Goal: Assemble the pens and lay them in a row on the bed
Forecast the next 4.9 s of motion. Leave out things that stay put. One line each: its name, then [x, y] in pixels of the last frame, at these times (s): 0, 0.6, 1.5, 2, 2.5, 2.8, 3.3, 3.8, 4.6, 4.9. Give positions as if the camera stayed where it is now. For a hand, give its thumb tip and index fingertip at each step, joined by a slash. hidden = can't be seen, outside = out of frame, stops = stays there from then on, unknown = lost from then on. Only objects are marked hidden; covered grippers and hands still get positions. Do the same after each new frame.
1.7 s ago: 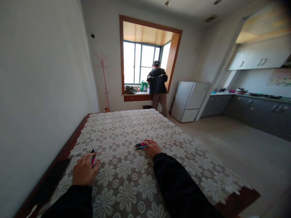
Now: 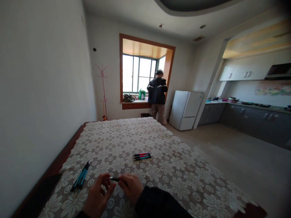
pink pen with black grip: [116, 180] [118, 187] [117, 188] [118, 187] [117, 186] [118, 186] [117, 185] [112, 181] [110, 184] hidden
left hand: [115, 183]/[113, 179] [116, 188]/[116, 191] [115, 186]/[112, 199] [116, 187]/[114, 193] [116, 187]/[116, 191] [116, 187]/[115, 193] [114, 186]/[115, 190] [111, 185]/[116, 184] [111, 187]/[115, 182] [116, 193]/[117, 192]
right hand: [119, 182]/[118, 185] [120, 188]/[122, 188] [119, 191]/[122, 188] [119, 188]/[122, 187] [119, 189]/[120, 188] [120, 188]/[120, 187] [120, 186]/[120, 186] [127, 178]/[125, 179] [123, 184]/[123, 186] [120, 188]/[120, 189]

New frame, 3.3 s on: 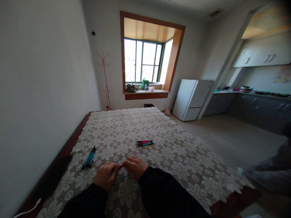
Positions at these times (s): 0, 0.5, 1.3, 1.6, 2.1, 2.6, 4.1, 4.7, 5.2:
pink pen barrel: hidden hidden [140, 153] [140, 154] [135, 160] hidden [134, 158] [139, 154] [142, 151]
left hand: [119, 166]/[120, 170] [116, 166]/[120, 165] [117, 167]/[119, 164] [121, 172]/[122, 172] [117, 171]/[118, 171] stops
right hand: [124, 167]/[124, 167] [131, 160]/[129, 161] [127, 165]/[127, 167] [125, 168]/[125, 169] [140, 163]/[133, 161] [131, 164]/[129, 162] [137, 158]/[134, 160] [138, 158]/[135, 158] [132, 167]/[132, 168]

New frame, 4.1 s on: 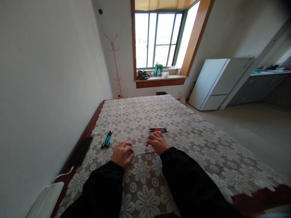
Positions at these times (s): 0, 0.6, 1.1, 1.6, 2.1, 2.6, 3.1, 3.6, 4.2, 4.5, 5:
pink pen barrel: [148, 144] [152, 140] [156, 137] stops
thin white pen refill: [144, 153] [144, 153] [140, 153] [140, 153] [137, 150] [139, 148] [137, 150] [141, 149] stops
left hand: [133, 154]/[133, 154] [133, 155]/[133, 154] [132, 155]/[134, 155] [133, 155]/[135, 154] [134, 151]/[135, 151] [129, 150]/[131, 148] [133, 153]/[136, 150] [133, 151]/[136, 149] stops
right hand: [150, 144]/[147, 145] [151, 144]/[149, 144] [145, 152]/[145, 152] [144, 152]/[144, 153] [141, 152]/[137, 152] [143, 149]/[139, 149] [142, 151]/[138, 151] [143, 149]/[143, 148] [150, 143]/[146, 142] [147, 147]/[146, 148] [145, 147]/[144, 148]

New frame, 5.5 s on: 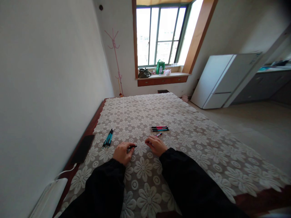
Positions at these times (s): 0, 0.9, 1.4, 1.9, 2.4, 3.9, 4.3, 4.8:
right hand: [148, 143]/[146, 144] [147, 142]/[146, 143] [146, 144]/[146, 144] [146, 146]/[146, 146] [145, 147]/[146, 148] [140, 151]/[142, 152] [140, 150]/[141, 151] [155, 141]/[154, 141]

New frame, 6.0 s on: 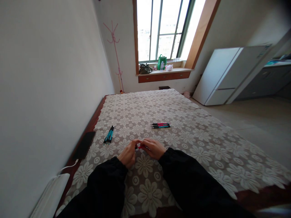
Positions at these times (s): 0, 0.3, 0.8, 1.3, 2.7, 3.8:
pink pen with black grip: [140, 147] [139, 148] [140, 146] [141, 146] [141, 144] [141, 141]
left hand: [132, 156]/[140, 142] [130, 154]/[139, 140] [133, 149]/[134, 147] [134, 149]/[136, 147] [134, 146]/[135, 146] [134, 143]/[134, 143]
right hand: [143, 148]/[141, 148] [144, 149]/[140, 147] [144, 147]/[142, 147] [144, 147]/[142, 145] [144, 145]/[145, 144] [145, 143]/[144, 143]

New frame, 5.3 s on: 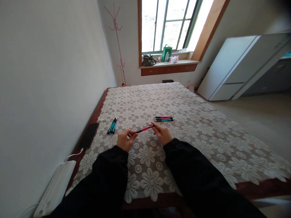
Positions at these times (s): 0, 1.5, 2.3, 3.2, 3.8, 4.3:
pink pen with black grip: [144, 129] [160, 124] [160, 124] [160, 124] [159, 124] [163, 122]
left hand: [137, 134]/[136, 133] [98, 134]/[88, 129] unknown
right hand: [152, 128]/[150, 122] [165, 125]/[165, 124] [166, 125]/[165, 124] [166, 125]/[165, 124] [165, 125]/[165, 124] [170, 123]/[169, 121]

